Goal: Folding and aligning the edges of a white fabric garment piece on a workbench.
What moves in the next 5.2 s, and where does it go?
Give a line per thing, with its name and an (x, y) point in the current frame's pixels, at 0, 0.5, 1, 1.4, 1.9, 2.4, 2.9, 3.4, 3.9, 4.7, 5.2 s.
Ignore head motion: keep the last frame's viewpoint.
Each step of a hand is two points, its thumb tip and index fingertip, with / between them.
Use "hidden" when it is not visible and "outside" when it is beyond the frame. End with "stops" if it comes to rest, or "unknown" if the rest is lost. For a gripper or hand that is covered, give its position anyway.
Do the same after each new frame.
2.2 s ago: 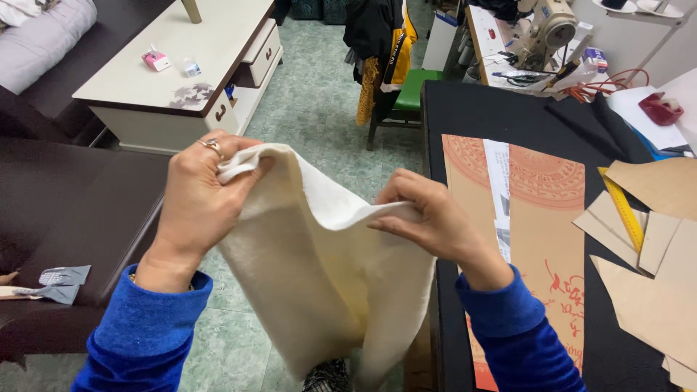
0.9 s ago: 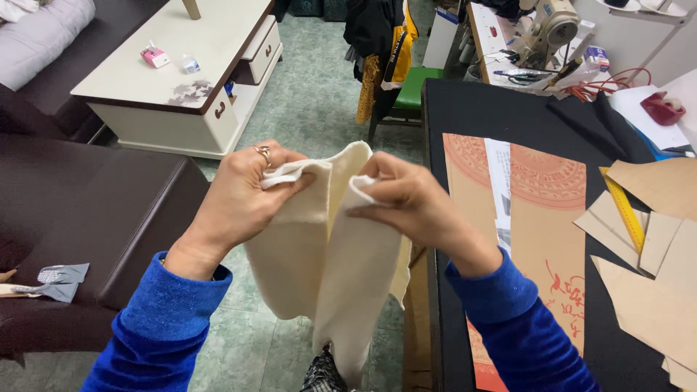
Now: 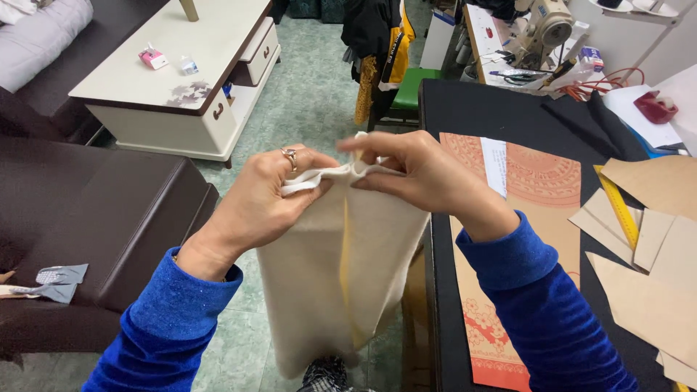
cream-white fabric piece: (340, 261) (339, 259) (338, 260) (331, 254) (336, 256) (344, 253) (351, 238) (354, 227) (368, 235) (398, 236) (385, 233)
left hand: (330, 185)/(342, 172) (347, 187)/(344, 172) (331, 184)/(341, 182) (324, 174)/(330, 175) (329, 180)/(337, 180) (342, 175)/(347, 175) (353, 174)/(323, 143) (278, 166)/(302, 173) (275, 163)/(303, 170) (369, 247)/(358, 194) (325, 207)/(331, 196)
right hand: (356, 180)/(341, 150) (348, 183)/(346, 181) (346, 192)/(355, 160) (371, 221)/(372, 202) (388, 166)/(370, 155) (338, 192)/(351, 177) (353, 165)/(384, 172) (363, 152)/(377, 159) (381, 149)/(412, 163) (405, 143)/(431, 159) (399, 143)/(430, 164)

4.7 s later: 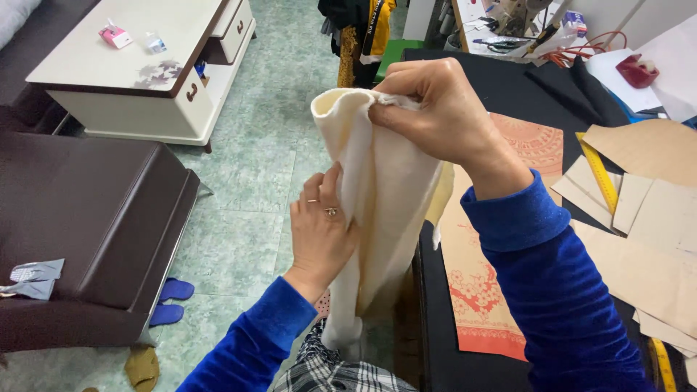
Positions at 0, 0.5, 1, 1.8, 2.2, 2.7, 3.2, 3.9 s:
cream-white fabric piece: (376, 207) (361, 205) (346, 204) (341, 208) (338, 209) (331, 222) (329, 227) (322, 207)
left hand: (348, 222)/(334, 167) (300, 181)/(305, 170) (278, 177)/(284, 173) (311, 130)/(291, 137) (289, 111)/(298, 103) (346, 146)/(324, 128) (342, 126)/(325, 125) (310, 98)/(310, 101)
right hand: (376, 107)/(404, 123) (369, 106)/(402, 128) (368, 109)/(395, 130) (359, 125)/(383, 139) (334, 138)/(392, 139) (327, 146)/(354, 154) (317, 133)/(352, 137) (355, 154)/(361, 118)

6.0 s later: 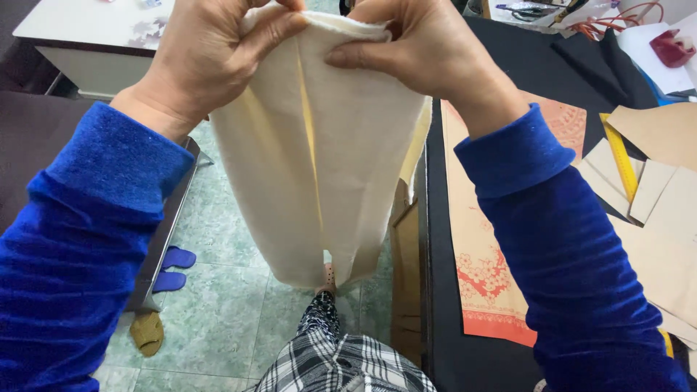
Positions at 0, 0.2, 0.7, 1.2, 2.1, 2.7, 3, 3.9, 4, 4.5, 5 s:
cream-white fabric piece: (318, 147) (313, 148) (314, 148) (331, 162) (303, 193) (239, 171) (213, 168) (336, 239) (331, 238) (351, 214) (339, 186)
left hand: (302, 9)/(294, 10) (294, 11)/(284, 15) (295, 21)/(288, 24) (304, 60)/(294, 72) (262, 142)/(288, 128) (145, 65)/(195, 32) (82, 60)/(130, 38) (279, 188)/(332, 183) (265, 171)/(323, 160) (304, 149)/(322, 119) (258, 132)/(282, 145)
right hand: (326, 58)/(365, 61) (317, 61)/(356, 66) (316, 63)/(346, 70) (322, 75)/(346, 67) (265, 99)/(290, 100) (365, 128)/(354, 137) (373, 255)/(368, 267) (362, 191)/(316, 172) (353, 180)/(356, 172) (367, 152)/(391, 160) (384, 82)/(381, 104)

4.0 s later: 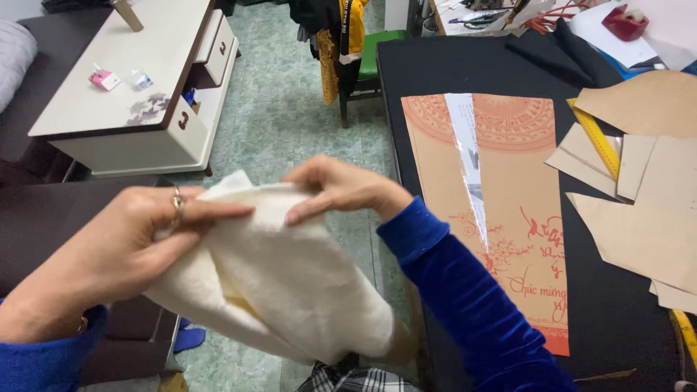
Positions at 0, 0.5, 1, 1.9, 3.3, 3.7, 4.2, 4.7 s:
cream-white fabric piece: (278, 278) (290, 253) (276, 229) (302, 255) (288, 266) (297, 250) stops
left hand: (204, 229)/(256, 208) (234, 203)/(247, 174) (193, 196)/(216, 203) (277, 197)/(275, 195) (272, 222)/(262, 230) (266, 205)/(262, 192) (227, 172)/(232, 153) (266, 224)/(245, 162)
right hand: (289, 221)/(299, 211) (293, 194)/(321, 196) (294, 132)/(302, 149) (257, 169)/(311, 172) (284, 249)/(246, 174) (302, 208)/(298, 199) (272, 212)/(274, 206) (276, 198)/(285, 193)

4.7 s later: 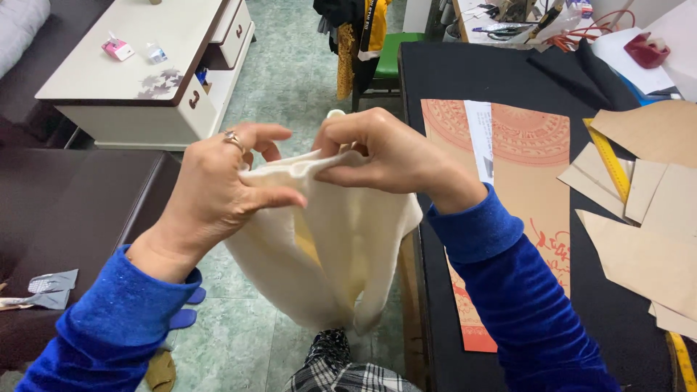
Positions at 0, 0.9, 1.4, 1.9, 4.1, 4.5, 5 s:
cream-white fabric piece: (327, 234) (297, 205) (290, 204) (264, 191) (222, 194) (221, 198) (223, 200)
left hand: (302, 202)/(286, 139) (269, 114)/(241, 104) (258, 103)/(231, 118) (190, 112)/(215, 82) (148, 101)/(190, 113) (134, 111)/(190, 116) (130, 117)/(191, 122)
right hand: (315, 177)/(323, 173) (278, 105)/(279, 100) (322, 130)/(292, 77) (303, 66)/(302, 63) (265, 87)/(274, 91) (266, 90)/(243, 86) (266, 93)/(240, 87)

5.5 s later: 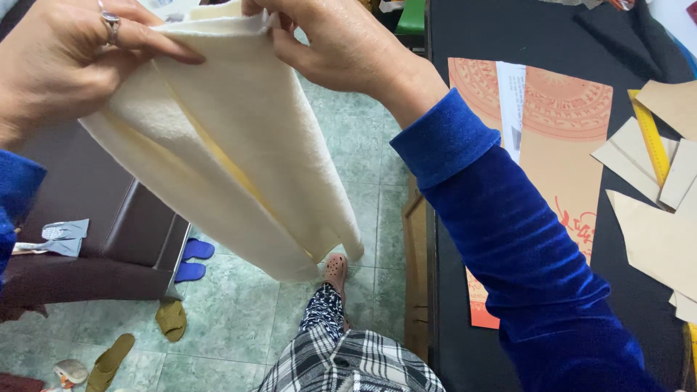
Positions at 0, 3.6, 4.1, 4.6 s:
cream-white fabric piece: (231, 152) outside hidden hidden
right hand: (287, 29)/(255, 24) outside unknown

